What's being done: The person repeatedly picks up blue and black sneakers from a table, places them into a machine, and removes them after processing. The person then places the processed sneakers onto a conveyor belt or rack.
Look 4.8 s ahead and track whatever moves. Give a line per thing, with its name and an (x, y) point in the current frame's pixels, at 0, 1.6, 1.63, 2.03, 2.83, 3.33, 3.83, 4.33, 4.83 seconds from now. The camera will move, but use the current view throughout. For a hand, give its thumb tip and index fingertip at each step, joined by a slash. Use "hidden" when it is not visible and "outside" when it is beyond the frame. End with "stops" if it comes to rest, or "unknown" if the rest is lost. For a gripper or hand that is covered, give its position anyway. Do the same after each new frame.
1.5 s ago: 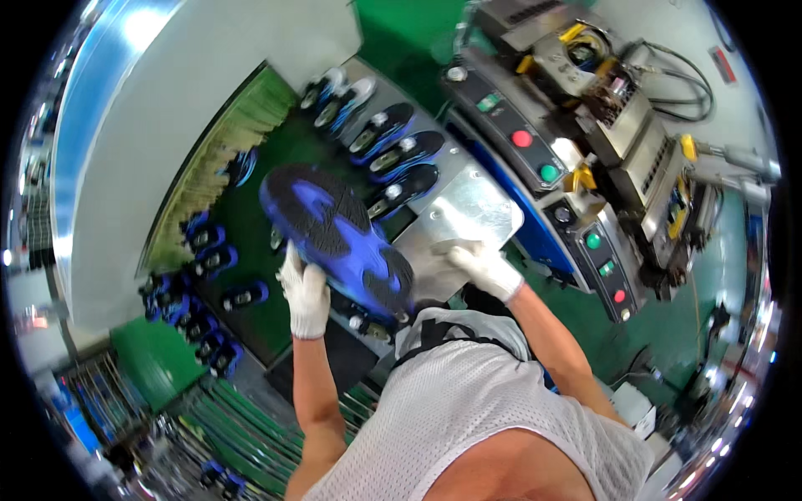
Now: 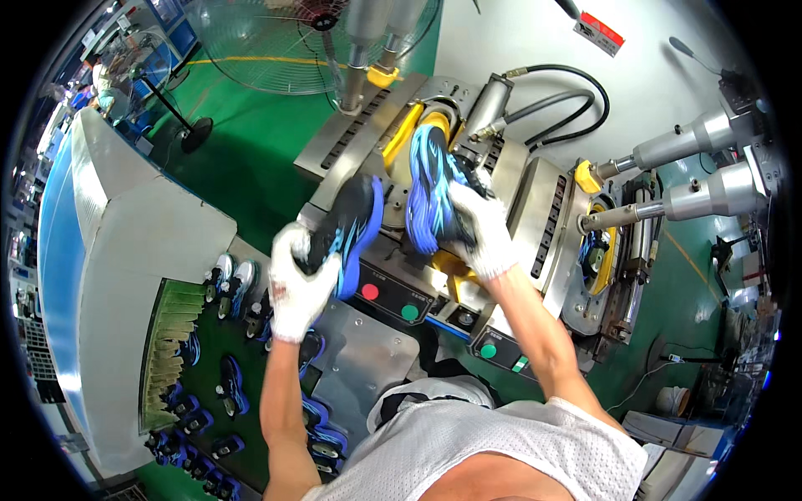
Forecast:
black and blue sneaker: (351, 232) (327, 397) stops
black and blue sneaker: (227, 447) (227, 447) (227, 447) (227, 451) (258, 444) (494, 418) (605, 407) (638, 351) (590, 244)
black and blue sneaker: (594, 254) (594, 254) (594, 254) (594, 254) (594, 254) (594, 254) (583, 241) (597, 271) (396, 385)
black and blue sneaker: hidden (298, 403) (298, 403) (318, 409) (315, 417) stops
left hand: (335, 260)/(308, 236) (272, 438)/(260, 434) (270, 440)/(258, 436) (234, 455)/(222, 461) (262, 449)/(252, 444) (506, 416)/(528, 404) (594, 249)/(582, 224) (588, 282)/(581, 244) (392, 400)/(371, 381)
right hand: (456, 192)/(451, 181) (321, 401)/(313, 371) (314, 407)/(304, 379) (330, 418)/(313, 393) (311, 438)/(316, 404) (481, 424)/(491, 390) (580, 429)/(577, 424) (617, 360)/(615, 354) (581, 233)/(589, 237)

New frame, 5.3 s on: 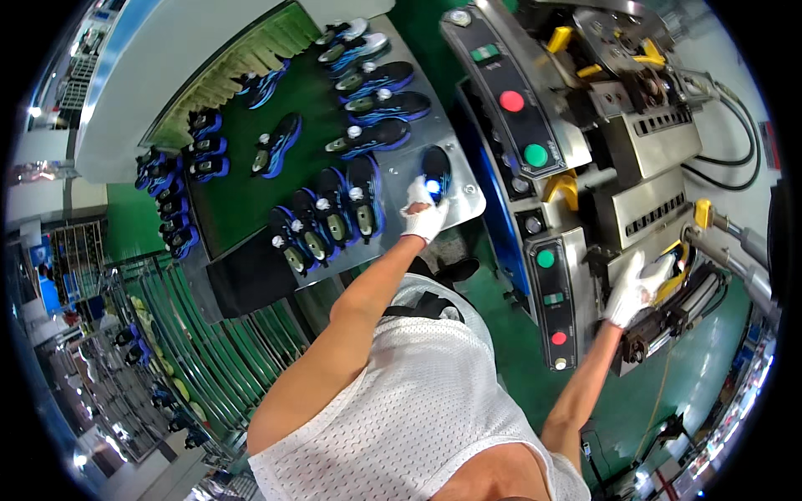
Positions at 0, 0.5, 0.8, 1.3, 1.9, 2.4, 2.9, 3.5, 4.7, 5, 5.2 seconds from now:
black and blue sneaker: (435, 178) (434, 197) (434, 197) (434, 197) (434, 197) (434, 197) (434, 197) (434, 185) stops
black and blue sneaker: (277, 144) (277, 144) (287, 142) (337, 179) (580, 221) (592, 236) (591, 247) (583, 242) (588, 221) (594, 211) (590, 232)
left hand: (447, 203)/(423, 179) (287, 137)/(274, 125) (291, 147)/(278, 136) (315, 147)/(333, 133) (502, 177)/(509, 164) (477, 176)/(481, 159) (436, 194)/(422, 162) (447, 203)/(428, 171) (470, 140)/(471, 119) (585, 69)/(593, 52) (605, 83)/(607, 54)
right hand: (633, 249)/(664, 255) (527, 260)/(558, 236) (480, 254)/(505, 226) (394, 194)/(358, 191) (578, 265)/(574, 226) (590, 281)/(584, 240) (606, 300)/(588, 241) (597, 298)/(594, 266) (583, 261)/(583, 235) (583, 252)/(583, 235) (581, 266)/(583, 247)

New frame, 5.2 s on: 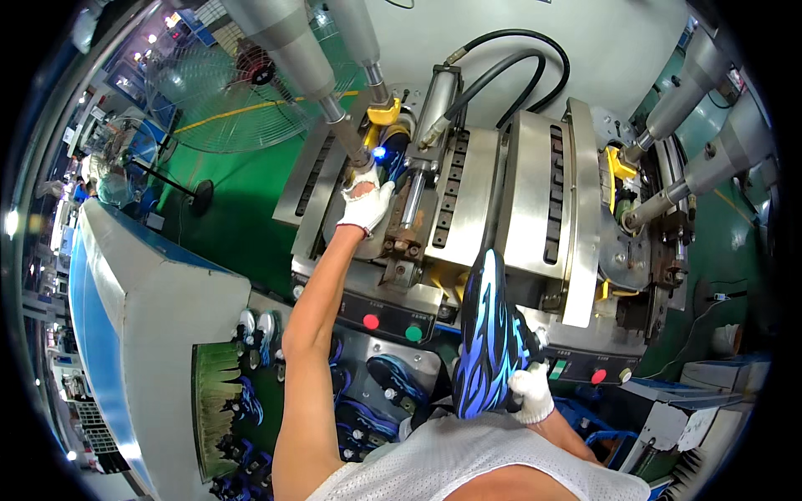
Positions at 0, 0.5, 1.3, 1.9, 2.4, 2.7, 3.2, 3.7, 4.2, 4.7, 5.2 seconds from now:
black and blue sneaker: (391, 155) (375, 165) (355, 415) (356, 454) (340, 470) (320, 458) (481, 466) (658, 478) (668, 468) stops
black and blue sneaker: (368, 420) (368, 420) hidden hidden (363, 410) (375, 415) (541, 450) (682, 447) hidden hidden hidden
black and blue sneaker: (491, 336) (486, 314) (407, 145) (371, 184) hidden hidden hidden hidden hidden hidden hidden
left hand: (392, 187)/(369, 161) (372, 170)/(348, 151) (371, 428)/(348, 425) (368, 463)/(354, 466) (337, 480)/(329, 481) (312, 466)/(297, 462) (462, 470)/(461, 451) (643, 481)/(657, 466) (652, 476)/(664, 458) (338, 481)/(336, 478) outside
right hand: (504, 373)/(499, 347) (497, 348)/(495, 323) (394, 151)/(397, 150) (420, 336)/(402, 302) (378, 431)/(373, 407) (376, 434)/(385, 404) (537, 472)/(557, 455) (688, 446)/(684, 452) (697, 449)/(695, 447) (612, 401)/(636, 376) (470, 407)/(476, 379)

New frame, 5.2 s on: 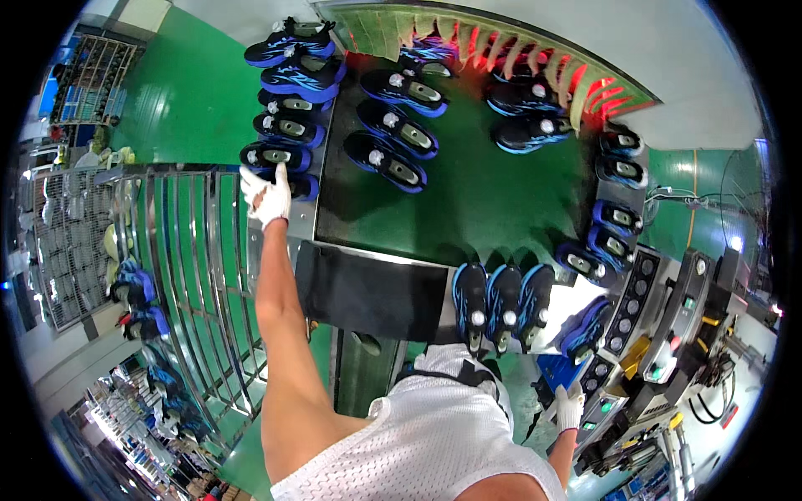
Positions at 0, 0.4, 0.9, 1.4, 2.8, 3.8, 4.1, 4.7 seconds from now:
black and blue sneaker: (291, 188) (282, 186) (453, 323) (535, 453) outside hidden hidden hidden
black and blue sneaker: (276, 158) (273, 160) (483, 275) (557, 465) outside hidden hidden hidden
black and blue sneaker: (386, 163) (386, 163) (386, 163) hidden hidden (368, 173) (475, 215) (614, 438)
left hand: (280, 165)/(239, 167) (258, 171)/(250, 164) (452, 288)/(458, 266) (541, 461)/(554, 466) outside (358, 157)/(347, 148) (451, 201)/(443, 196) (623, 461)/(635, 462)
right hand: (560, 389)/(574, 382) (559, 367)/(572, 357) (496, 350)/(518, 304) (533, 452)/(554, 457) outside (520, 441)/(529, 428) (570, 373)/(576, 356) (603, 448)/(612, 440)

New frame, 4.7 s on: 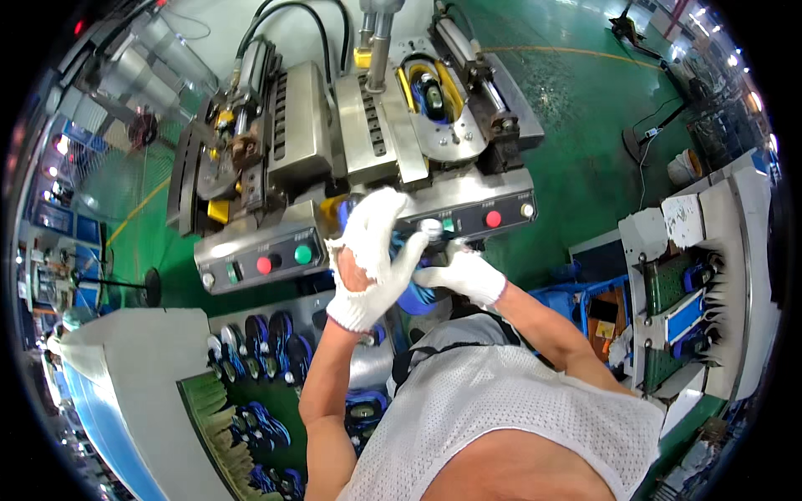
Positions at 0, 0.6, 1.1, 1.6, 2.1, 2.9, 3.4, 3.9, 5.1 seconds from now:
black and blue sneaker: (429, 94) (421, 106) (390, 230) (343, 374) (355, 347) (352, 355) (358, 359) (340, 340) (388, 358)
black and blue sneaker: (344, 328) (344, 328) (344, 328) (344, 328) (344, 328) (354, 325) (369, 316) (370, 314) (340, 325)
black and blue sneaker: (403, 257) (542, 213) (434, 86) (443, 76) hidden hidden hidden hidden hidden
black and blue sneaker: (346, 406) (346, 406) (346, 406) (346, 406) (346, 406) (346, 406) (346, 406) (346, 406) (362, 378)
left hand: (413, 231)/(398, 200) (428, 100)/(407, 98) (377, 262)/(350, 231) (356, 378)/(335, 388) (374, 349)/(348, 360) (369, 360)/(346, 362) (363, 366)/(341, 366) (356, 349)/(329, 348) (374, 396)/(353, 389)
right hand: (419, 279)/(411, 251) (555, 239)/(554, 240) (434, 91)/(441, 90) (428, 85)/(436, 78) (426, 238)/(399, 208) (358, 342)/(360, 331) (373, 336)/(385, 325) (373, 326)/(388, 299) (398, 362)/(405, 342)

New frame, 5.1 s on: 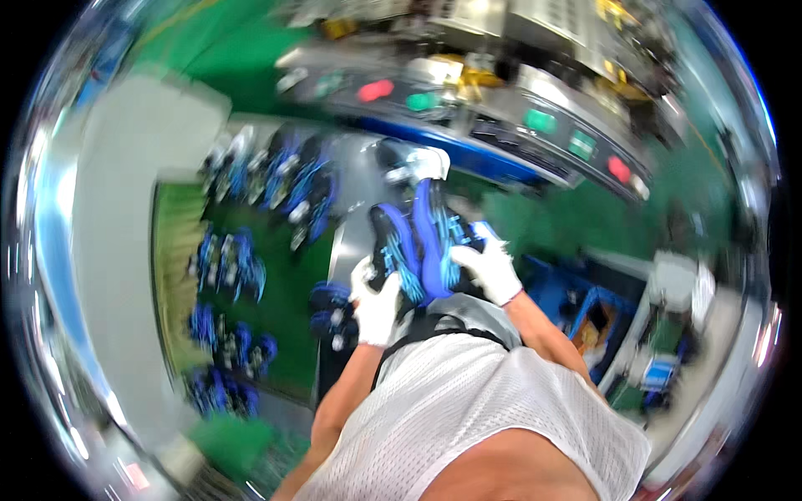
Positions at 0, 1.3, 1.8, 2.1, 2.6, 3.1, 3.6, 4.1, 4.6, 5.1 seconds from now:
black and blue sneaker: (441, 240) (640, 392) (640, 392) hidden hidden hidden hidden hidden hidden hidden
black and blue sneaker: outside outside outside outside outside outside outside outside (347, 30) (366, 254)
black and blue sneaker: (249, 267) (249, 267) (249, 267) (249, 267) (255, 265) (255, 274) (410, 142) (548, 103) outside outside
black and blue sneaker: (395, 250) (675, 336) (675, 336) hidden hidden hidden hidden hidden hidden hidden
left hand: (399, 276)/(376, 258) (631, 321)/(648, 303) (444, 265)/(434, 242) (456, 255)/(445, 236) (255, 271)/(238, 274) (268, 282)/(244, 283) (398, 50)/(390, 9) outside (335, 53)/(303, 36) (379, 264)/(349, 264)
right hand: (456, 250)/(465, 233) (666, 386)/(666, 402) (671, 381)/(665, 380) (677, 310)/(686, 301) (552, 276)/(561, 262) (402, 244)/(394, 203) (450, 162)/(435, 133) (567, 136)/(549, 106) outside outside

